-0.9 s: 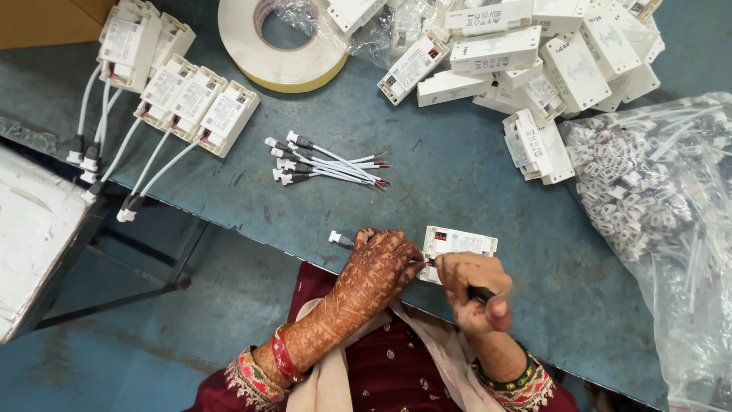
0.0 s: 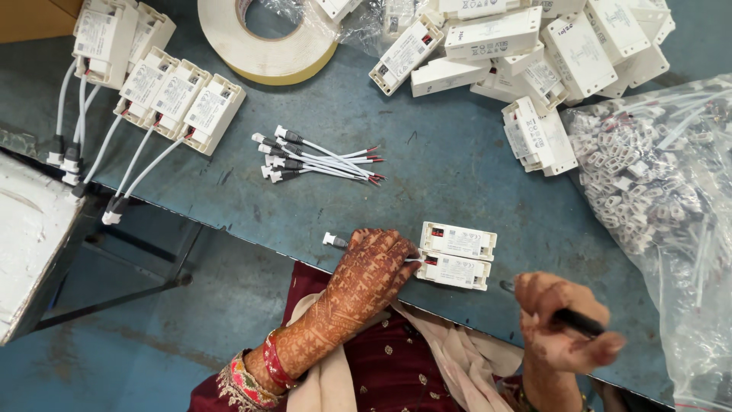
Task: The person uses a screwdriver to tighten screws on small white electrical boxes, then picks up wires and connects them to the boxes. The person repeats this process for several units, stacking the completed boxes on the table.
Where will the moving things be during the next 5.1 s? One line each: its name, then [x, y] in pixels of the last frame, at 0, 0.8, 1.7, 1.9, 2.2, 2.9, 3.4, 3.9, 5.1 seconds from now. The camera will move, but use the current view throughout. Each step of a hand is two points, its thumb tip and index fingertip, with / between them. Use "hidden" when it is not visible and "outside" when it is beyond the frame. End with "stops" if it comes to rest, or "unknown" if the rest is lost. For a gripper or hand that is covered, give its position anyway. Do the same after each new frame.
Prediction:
black-handled screwdriver: [560, 315] [517, 277] [512, 284] [508, 289] [522, 291] [514, 296] [496, 295] [504, 309] [547, 309]
small white electrical box: [454, 271] [461, 270] [164, 74] stops
small white electrical box: [459, 241] [459, 241] [459, 241] [459, 241] [464, 250] [454, 261] stops
short white cable with connector: [375, 251] [380, 271] [124, 157] [120, 151] stops
short white cable with connector: hidden hidden hidden hidden hidden hidden hidden [427, 289] [386, 274]
left hand: [417, 268]/[414, 256] [432, 284]/[444, 248] [253, 131]/[222, 99] [398, 230]/[399, 180] [435, 250]/[459, 212] [357, 176]/[361, 164] [420, 258]/[434, 247] [435, 301]/[441, 286] [403, 273]/[406, 260]
right hand: [632, 346]/[550, 326] [523, 274]/[513, 276] [500, 279]/[503, 282] [494, 285]/[501, 286] [511, 284]/[508, 288] [497, 292]/[497, 292] [459, 280]/[458, 269] [459, 293]/[460, 288] [547, 304]/[526, 303]

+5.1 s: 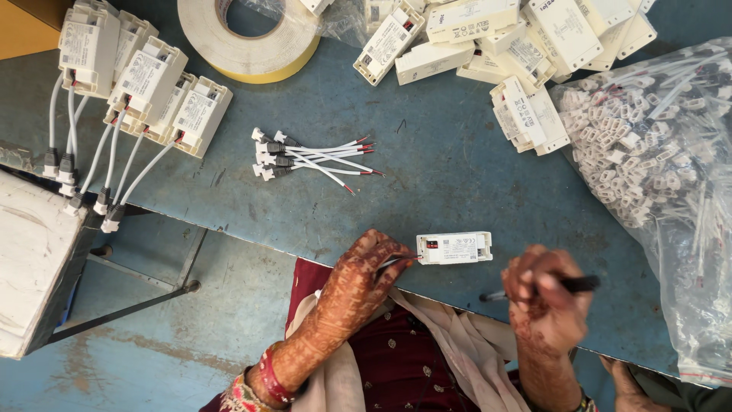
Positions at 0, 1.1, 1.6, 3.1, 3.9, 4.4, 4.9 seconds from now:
black-handled screwdriver: [549, 288] [501, 280] [490, 285] [485, 259] [476, 266] [493, 266] [490, 269]
left hand: [403, 262]/[406, 250] [416, 266]/[422, 250] [415, 261]/[420, 246] [415, 253]/[419, 241] [418, 257]/[423, 246] [422, 250]/[427, 240] [426, 250]/[432, 240]
right hand: [548, 283]/[527, 284] [453, 267]/[460, 252] [443, 269]/[446, 256] [544, 265]/[482, 274] [527, 277]/[478, 278] [554, 271]/[495, 277] [542, 278]/[490, 279]

